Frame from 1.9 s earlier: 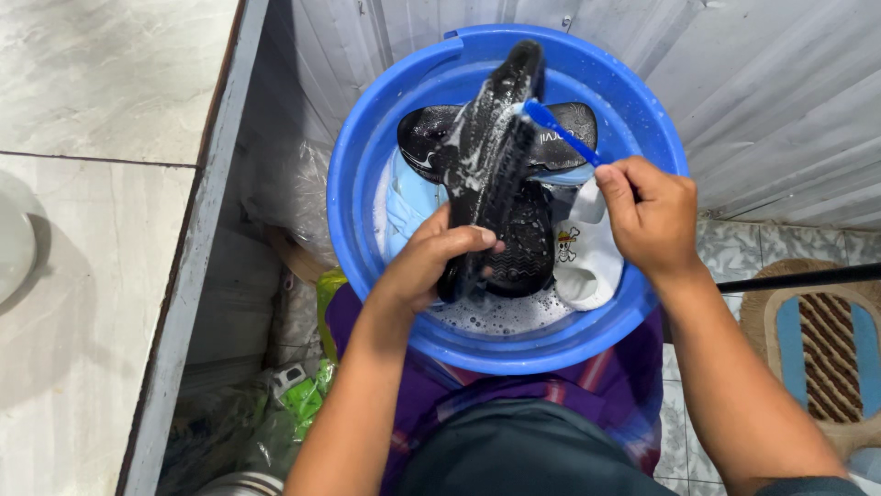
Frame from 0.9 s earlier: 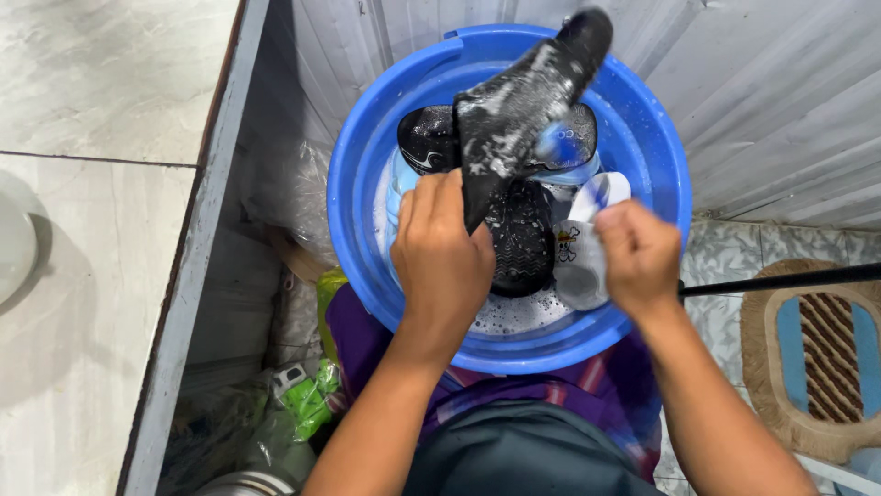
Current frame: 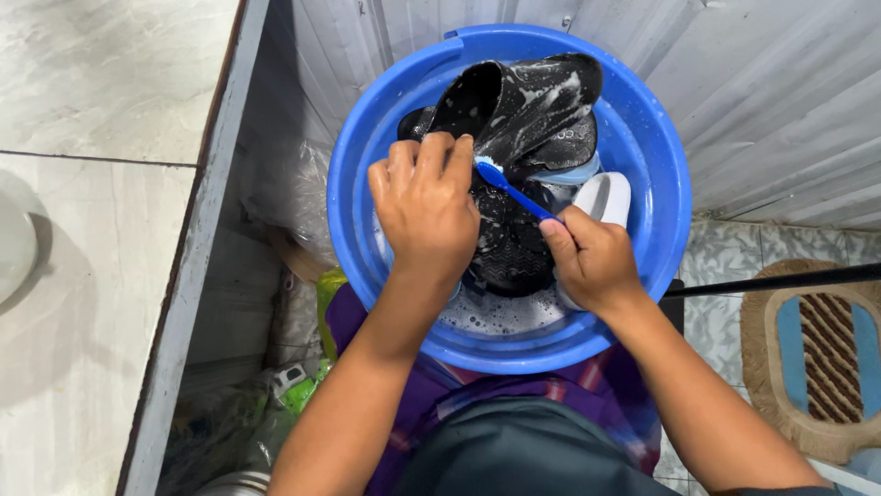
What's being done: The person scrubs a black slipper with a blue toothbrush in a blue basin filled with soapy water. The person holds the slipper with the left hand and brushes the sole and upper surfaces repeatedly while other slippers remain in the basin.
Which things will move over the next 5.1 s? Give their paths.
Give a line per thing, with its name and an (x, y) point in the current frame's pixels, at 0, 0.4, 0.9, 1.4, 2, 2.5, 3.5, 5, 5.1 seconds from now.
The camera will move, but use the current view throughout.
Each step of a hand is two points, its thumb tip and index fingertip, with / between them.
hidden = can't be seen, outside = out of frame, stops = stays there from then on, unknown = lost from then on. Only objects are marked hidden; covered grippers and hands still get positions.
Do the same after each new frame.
black slide slipper: (498, 121) (484, 137) (487, 113) (483, 117) (485, 142) (477, 145) (462, 204) (436, 159) (424, 148)
blue toothbrush: (523, 198) (558, 145) (523, 176) (525, 172) (584, 123) (593, 131) (574, 218) (606, 167) (576, 212)
left hand: (460, 174)/(466, 133) (454, 192)/(446, 144) (445, 160)/(458, 138) (442, 165)/(452, 148) (456, 184)/(466, 171) (439, 183)/(452, 172) (406, 208)/(414, 209) (403, 216)/(385, 189) (403, 212)/(378, 186)
right hand: (563, 214)/(564, 220) (561, 197)/(555, 210) (559, 204)/(566, 225) (563, 190)/(566, 209) (605, 144)/(625, 192) (612, 161)/(627, 198) (594, 225)/(604, 249) (630, 199)/(621, 195) (610, 243)/(597, 224)

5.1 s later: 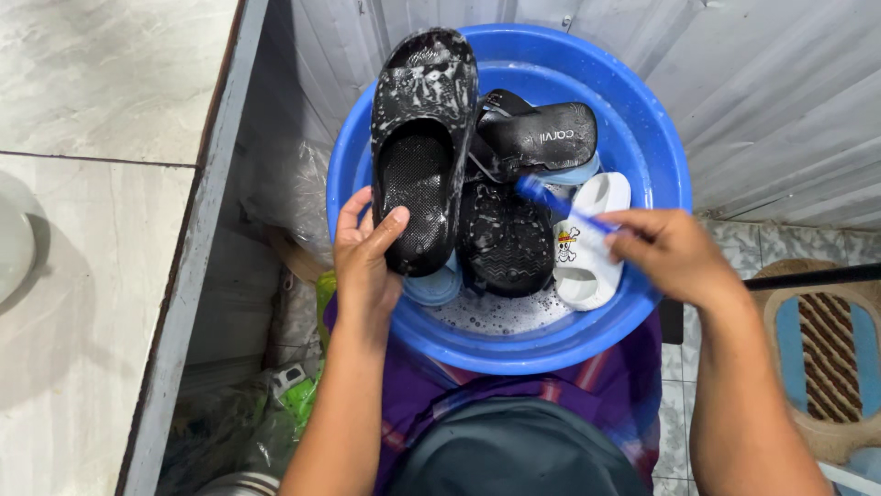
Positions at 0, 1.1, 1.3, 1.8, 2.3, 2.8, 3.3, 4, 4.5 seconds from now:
black slide slipper: (421, 149) (418, 130) (481, 123) (429, 110) (466, 120) (419, 111) (435, 116) (429, 116) (420, 112)
blue toothbrush: (573, 212) (521, 218) (523, 172) (494, 217) (498, 179) (492, 228) (502, 177) (490, 208) (480, 225)
left hand: (401, 212)/(375, 186) (419, 202)/(385, 167) (465, 216)/(435, 170) (429, 201)/(392, 157) (454, 212)/(418, 161) (421, 202)/(382, 159) (431, 209)/(397, 160) (411, 201)/(389, 159) (414, 205)/(387, 162)
right hand: (607, 243)/(594, 224) (570, 246)/(554, 246) (551, 220)/(538, 227) (540, 241)/(527, 259) (539, 229)/(519, 244) (534, 256)/(517, 273) (532, 234)/(514, 247) (532, 249)/(518, 259) (524, 252)/(515, 274)

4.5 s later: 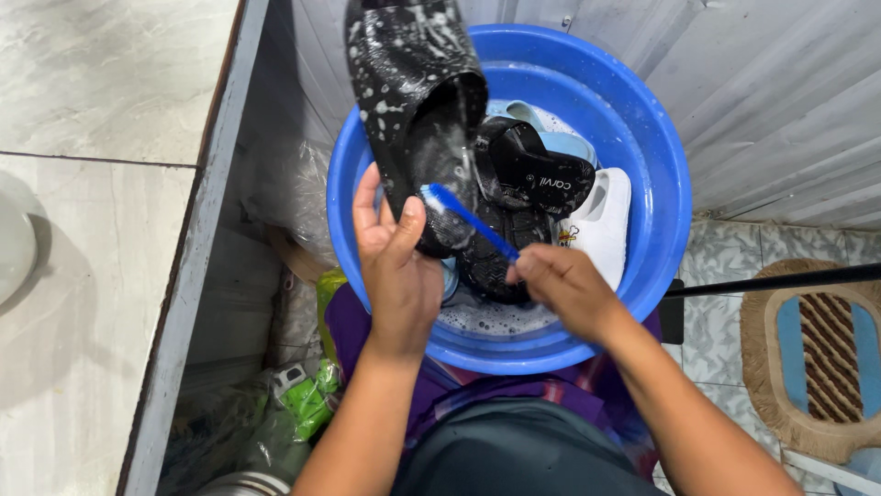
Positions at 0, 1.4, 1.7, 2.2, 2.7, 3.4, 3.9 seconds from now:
black slide slipper: (420, 114) (444, 128) (417, 123) (410, 126) (417, 129) (417, 131) (439, 130)
blue toothbrush: (480, 227) (483, 242) (503, 238) (511, 221) (504, 198) (493, 242) (479, 201)
left hand: (414, 208)/(387, 164) (439, 220)/(405, 178) (411, 205)/(388, 168) (406, 203)/(380, 169) (415, 210)/(390, 173) (414, 213)/(386, 174) (441, 224)/(407, 184)
right hand: (524, 254)/(516, 276) (529, 273)/(526, 300) (537, 274)/(535, 300) (538, 263)/(549, 291) (527, 245)/(544, 279) (528, 256)/(545, 292) (518, 223)/(534, 271)

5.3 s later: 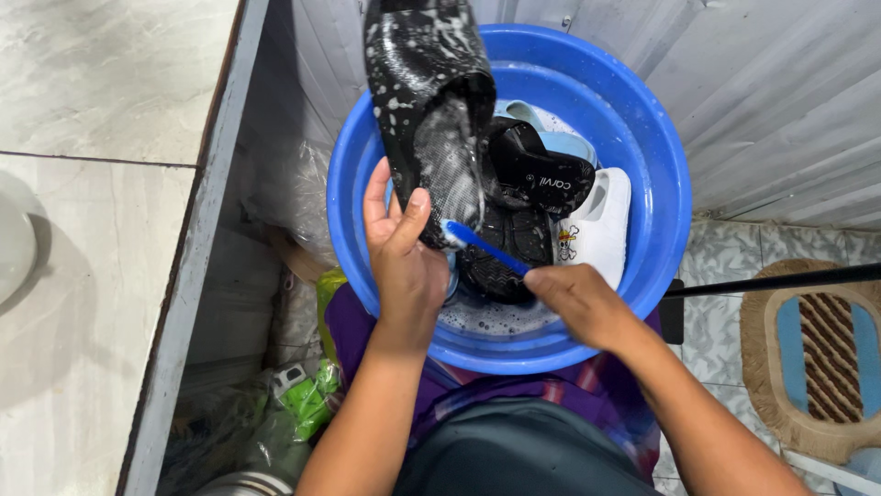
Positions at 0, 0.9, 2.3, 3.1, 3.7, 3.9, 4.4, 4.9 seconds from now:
black slide slipper: (432, 113) (484, 133) (428, 123) (469, 148) (388, 135) (417, 132) (426, 141) (500, 157)
blue toothbrush: (496, 254) (519, 178) (495, 249) (498, 201) (531, 255) (499, 289) (497, 301) (572, 165)
left hand: (422, 195)/(396, 156) (475, 229)/(445, 185) (415, 196)/(393, 160) (452, 226)/(427, 186) (395, 197)/(359, 167) (415, 199)/(381, 164) (423, 201)/(395, 169) (466, 219)/(451, 181)
right hand: (539, 271)/(550, 299) (538, 218)/(543, 264) (531, 270)/(548, 304) (531, 229)/(546, 268) (568, 275)/(562, 267) (526, 292)/(516, 286) (529, 294)/(531, 292) (604, 204)/(591, 193)

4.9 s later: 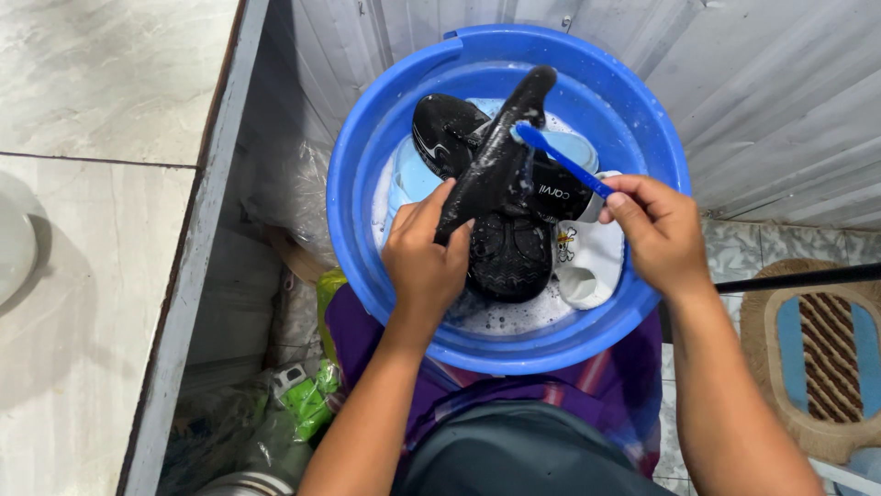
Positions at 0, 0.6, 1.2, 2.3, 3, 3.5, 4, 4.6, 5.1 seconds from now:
black slide slipper: (498, 157) (503, 164) (500, 179) (502, 177) (498, 182) stops
blue toothbrush: (570, 165) (528, 205) (568, 169) (552, 196) (563, 188) (561, 189) (559, 189) (560, 183) (553, 197)
left hand: (465, 220)/(450, 181) (469, 225)/(453, 184) (467, 232)/(455, 193) (465, 233)/(458, 195) (459, 230)/(459, 196) (450, 225)/(462, 200) (454, 225)/(469, 197) (460, 225)/(482, 209) (463, 226)/(492, 222)
right hand: (602, 204)/(589, 194) (588, 214)/(578, 205) (596, 188)/(594, 202) (588, 209)/(588, 228) (597, 210)/(593, 236) (596, 213)/(592, 239) (590, 210)/(589, 235) (595, 200)/(600, 224) (591, 203)/(597, 223)

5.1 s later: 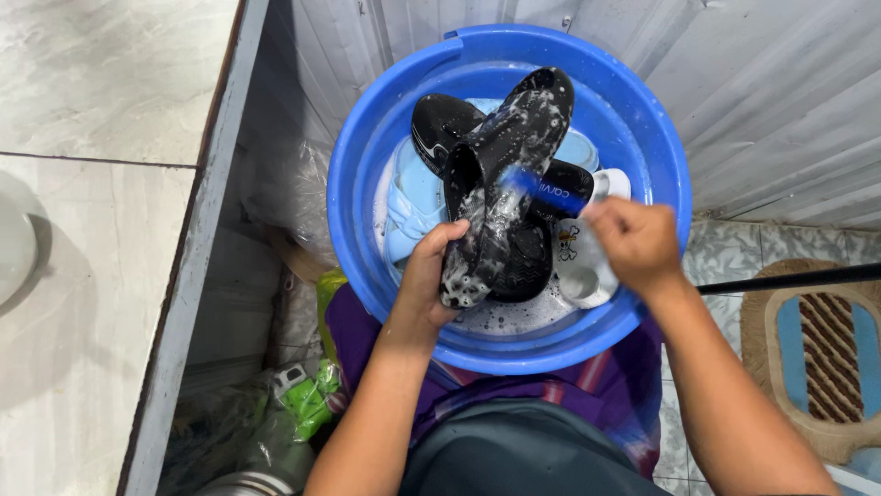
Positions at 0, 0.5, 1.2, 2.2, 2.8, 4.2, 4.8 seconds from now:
black slide slipper: (498, 182) (486, 176) (482, 175) (482, 173) (490, 176) (516, 185) (530, 178)
blue toothbrush: (553, 196) (531, 224) (516, 234) (534, 216) (513, 233) (591, 174) (589, 188)
left hand: (463, 225)/(492, 220) (457, 220)/(481, 223) (455, 216)/(478, 228) (457, 214)/(478, 220) (461, 218)/(485, 217) (474, 221)/(488, 203) (500, 224)/(477, 181)
right hand: (591, 201)/(597, 221) (567, 222)/(584, 240) (553, 237)/(576, 256) (559, 235)/(576, 250) (553, 234)/(580, 252) (621, 189)/(624, 216) (630, 210)/(634, 236)

